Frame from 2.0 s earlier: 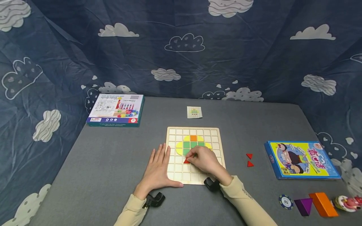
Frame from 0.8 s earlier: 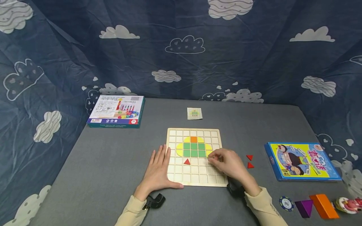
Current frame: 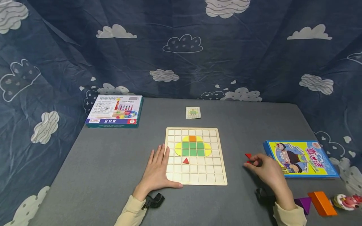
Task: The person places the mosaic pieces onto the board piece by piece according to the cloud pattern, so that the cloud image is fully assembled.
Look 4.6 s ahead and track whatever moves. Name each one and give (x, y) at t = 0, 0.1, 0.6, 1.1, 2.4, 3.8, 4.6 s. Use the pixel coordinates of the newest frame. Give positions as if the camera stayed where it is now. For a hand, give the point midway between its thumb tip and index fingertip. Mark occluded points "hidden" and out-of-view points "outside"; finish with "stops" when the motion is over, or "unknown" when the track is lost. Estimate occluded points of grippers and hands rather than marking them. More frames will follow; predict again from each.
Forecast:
red triangle mosaic piece: (249, 163) (249, 163) (249, 164) (248, 165) (210, 157) (194, 162) (194, 163)
right hand: (252, 163) (252, 163) (252, 165) (251, 166) (214, 159) (198, 159) (202, 161)

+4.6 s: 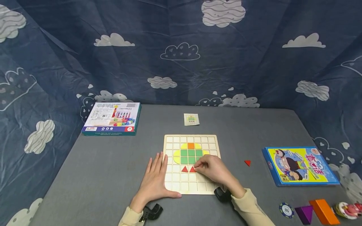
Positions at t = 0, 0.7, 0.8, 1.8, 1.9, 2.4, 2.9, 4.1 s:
red triangle mosaic piece: (248, 163) hidden hidden (247, 163) (247, 164) (247, 165) (243, 166) (203, 166)
right hand: (201, 168) (238, 155) (241, 155) (250, 163) (250, 164) (251, 167) (247, 166) (208, 165)

